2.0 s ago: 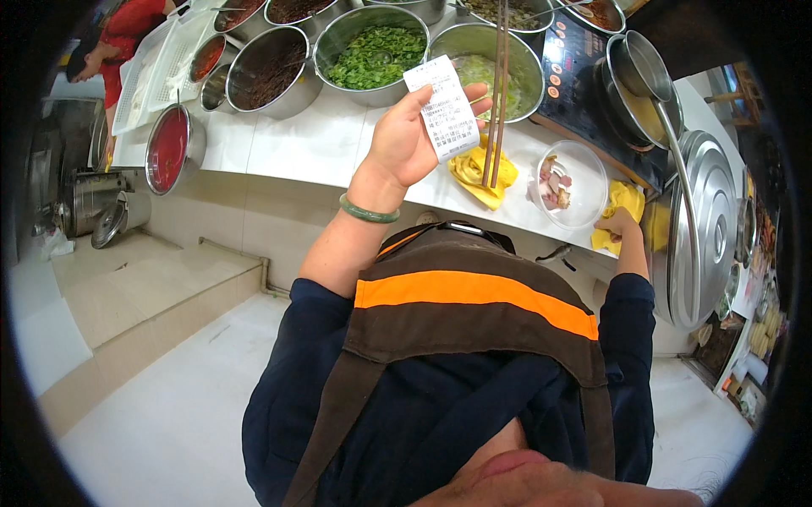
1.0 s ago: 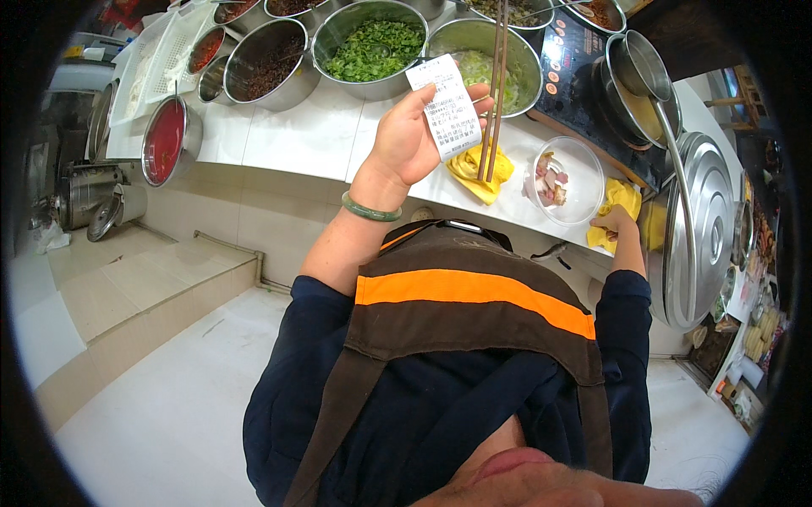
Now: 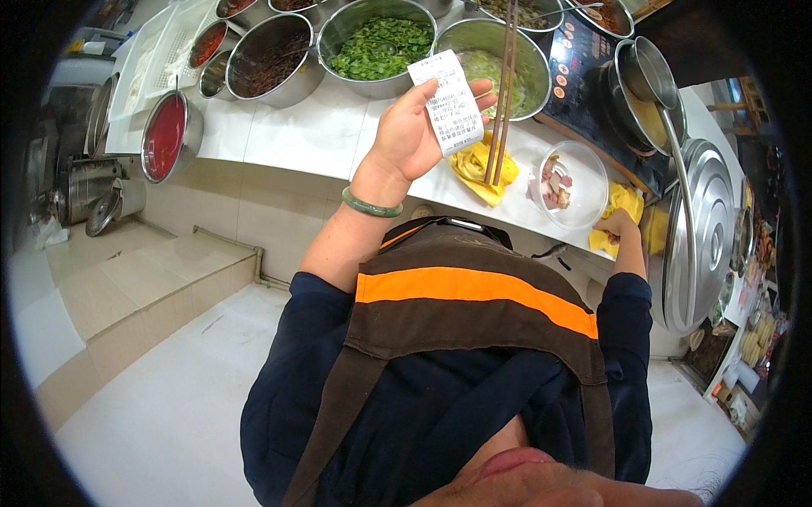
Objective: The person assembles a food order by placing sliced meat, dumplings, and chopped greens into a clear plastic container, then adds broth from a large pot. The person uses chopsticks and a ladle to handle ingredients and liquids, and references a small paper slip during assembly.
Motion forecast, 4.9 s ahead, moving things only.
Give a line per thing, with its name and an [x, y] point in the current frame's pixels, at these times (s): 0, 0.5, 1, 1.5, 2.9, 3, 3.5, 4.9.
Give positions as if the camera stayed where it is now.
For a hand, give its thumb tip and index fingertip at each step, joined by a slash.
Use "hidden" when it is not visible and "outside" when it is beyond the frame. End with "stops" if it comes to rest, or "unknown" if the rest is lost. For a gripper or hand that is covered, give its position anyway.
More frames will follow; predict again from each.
white paper order slip: [447, 103] [427, 96] [417, 93] [413, 97] [559, 190] [557, 189] [553, 161] [498, 188]
left hand: [433, 78]/[463, 63] [412, 74]/[441, 56] [402, 72]/[430, 55] [397, 77]/[427, 61] [554, 171]/[570, 143] [552, 170]/[569, 142] [546, 140]/[565, 122] [528, 205]/[508, 182]

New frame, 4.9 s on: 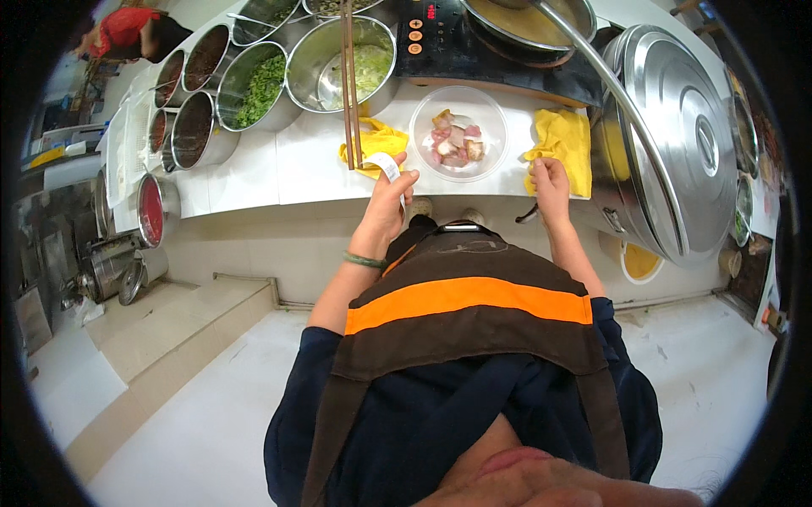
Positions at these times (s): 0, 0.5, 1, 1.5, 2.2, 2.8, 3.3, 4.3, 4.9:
white paper order slip: [387, 169] [395, 162] [502, 197] [594, 237] [644, 295] [699, 297] [721, 292] [759, 236] hidden
clear plastic container with sliced meat: [458, 133] [459, 158] [569, 244] [616, 281] [650, 318] [706, 308] [727, 298] [763, 232] [763, 220]
left hand: [416, 174]/[406, 157] [417, 176]/[417, 160] [549, 238]/[549, 204] [602, 264]/[598, 239] [654, 300]/[646, 296] [709, 295]/[703, 296] [730, 288]/[724, 290] [766, 228]/[762, 228] [766, 222]/[759, 218]
right hand: [535, 161]/[535, 164] [491, 189]/[489, 202] [561, 278]/[552, 284] [603, 312]/[592, 315] [621, 355]/[615, 355] [659, 341]/[655, 341] [696, 321]/[693, 320] [699, 324]/[696, 327] [745, 279]/[744, 280]

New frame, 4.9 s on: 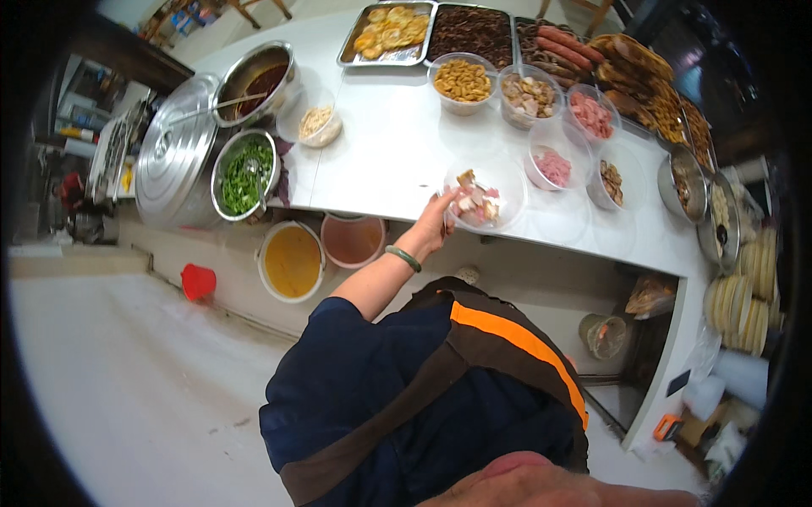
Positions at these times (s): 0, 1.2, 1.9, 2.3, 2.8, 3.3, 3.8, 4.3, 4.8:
white paper order slip: hidden [384, 355] hidden hidden hidden [162, 272] hidden hidden hidden
clear plastic container with sliced meat: [483, 194] [461, 166] stops
left hand: [454, 186]/[455, 190] [400, 358]/[375, 351] [269, 339]/[274, 342] [237, 321]/[244, 326] [201, 306]/[212, 310] [159, 270]/[167, 269] [162, 297]/[172, 299] [160, 285]/[166, 286] [149, 267]/[155, 268]
right hand: [562, 353]/[559, 354] [493, 297]/[493, 287] [418, 203]/[423, 198] [434, 204]/[438, 203] [340, 270]/[345, 270] [224, 271]/[230, 264] [154, 235]/[149, 223] [124, 181]/[116, 180] [119, 175]/[119, 174]

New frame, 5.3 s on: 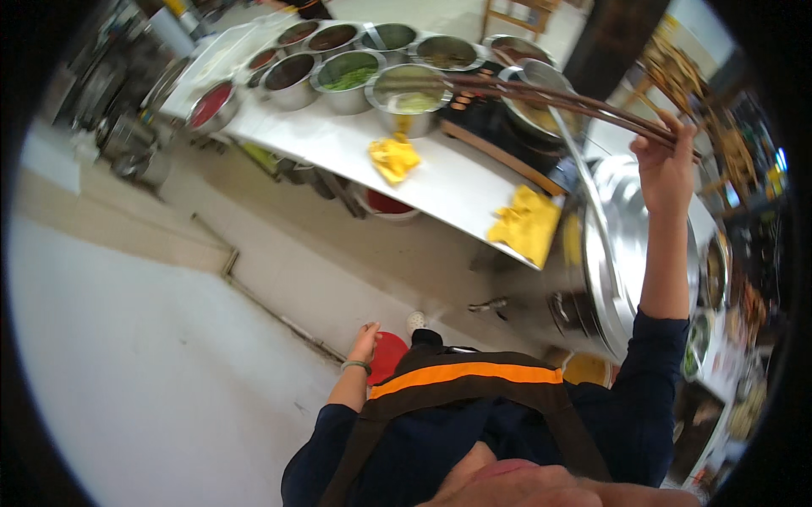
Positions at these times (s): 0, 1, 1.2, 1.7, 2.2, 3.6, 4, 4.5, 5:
white paper order slip: hidden hidden hidden hidden hidden [719, 349] [720, 357] [729, 375] [725, 371]
pair of long wooden chopsticks: [571, 101] [700, 442] [695, 440] [712, 408] [721, 428] [745, 384] [745, 376] [741, 364] [755, 360]
left hand: [378, 323]/[378, 325] [515, 340]/[505, 336] [528, 354]/[518, 346] [568, 399]/[553, 382] [595, 405]/[582, 389] [723, 357]/[717, 345] [728, 349]/[720, 342] [735, 369]/[731, 358] [731, 360]/[729, 353]
right hand: [691, 137]/[659, 117] [654, 493]/[661, 484] [655, 492]/[662, 483] [694, 454]/[697, 447] [705, 466]/[708, 458] [751, 383]/[748, 383] [754, 379]/[752, 377] [748, 364]/[745, 363] [763, 372]/[761, 368]

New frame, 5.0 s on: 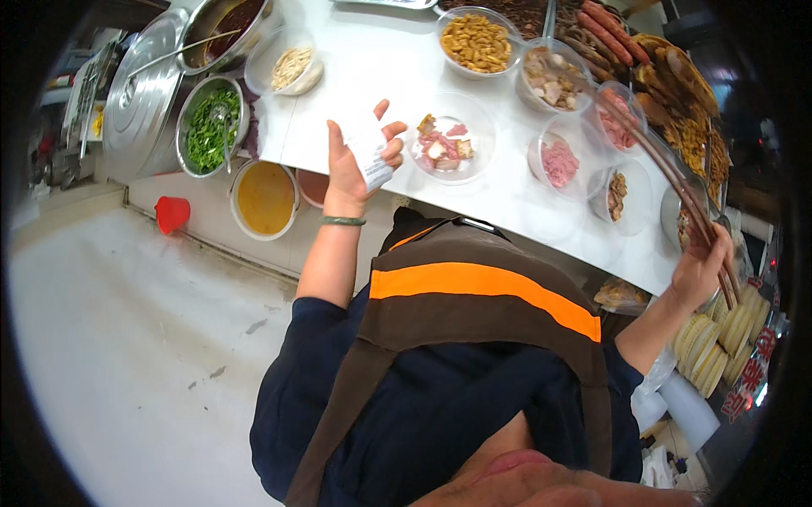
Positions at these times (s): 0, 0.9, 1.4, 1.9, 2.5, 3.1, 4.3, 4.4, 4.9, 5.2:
white paper order slip: [369, 157] [373, 143] [371, 142] [369, 144] [388, 137] [402, 137] [444, 125] [448, 118] [450, 111] [445, 115]
clear plastic container with sliced meat: [450, 138] [450, 138] [450, 138] [450, 138] [447, 132] [452, 130] [492, 135] [498, 128] [502, 114] [496, 116]
pair of long wooden chopsticks: [672, 177] [545, 166] [537, 165] [537, 164] [527, 163] [541, 174] [551, 177] [552, 174] [580, 186] [634, 177]
left hand: [325, 120]/[389, 105] [327, 111]/[393, 89] [327, 114]/[391, 89] [321, 117]/[388, 89] [410, 141]/[400, 123] [419, 143]/[411, 129] [453, 145]/[453, 121] [464, 136]/[461, 123] [466, 127]/[468, 106] [462, 132]/[460, 109]
right hand: [720, 237]/[710, 220] [617, 186]/[604, 179] [605, 183]/[594, 176] [606, 182]/[595, 175] [587, 176]/[574, 171] [605, 196]/[595, 192] [611, 224]/[602, 217] [611, 229]/[602, 223] [628, 235]/[623, 230] [669, 247]/[663, 236]

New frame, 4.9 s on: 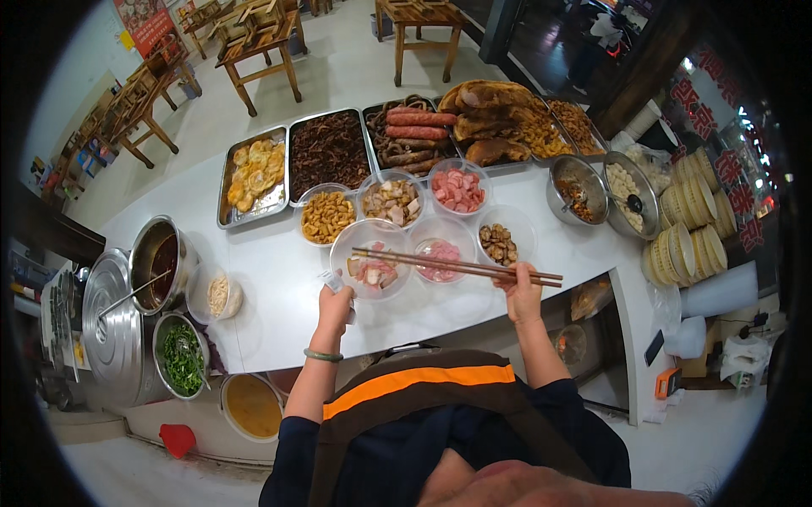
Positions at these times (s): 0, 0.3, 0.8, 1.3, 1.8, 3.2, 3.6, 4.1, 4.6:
white paper order slip: [334, 281] [334, 285] [336, 290] [332, 290] [323, 291] [330, 317] stops
clear plastic container with sliced meat: [372, 259] [368, 263] [368, 270] [373, 269] [365, 269] [357, 301] stops
pair of long wooden chopsticks: [457, 266] [486, 225] [459, 269] [453, 280] [485, 245] [444, 295] [449, 290] [477, 257] [454, 295]
left hand: [349, 287]/[345, 269] [350, 291]/[343, 274] [355, 296]/[353, 289] [347, 300]/[341, 278] [340, 301]/[335, 285] [343, 324]/[333, 304] [342, 327]/[334, 310] [344, 324]/[339, 311] [346, 320]/[341, 311]
right hand: [520, 266]/[514, 266] [552, 243]/[542, 241] [499, 263]/[492, 266] [496, 271]/[490, 273] [545, 255]/[535, 254] [481, 279]/[474, 280] [493, 270]/[486, 271] [552, 257]/[539, 255] [489, 276]/[482, 279]

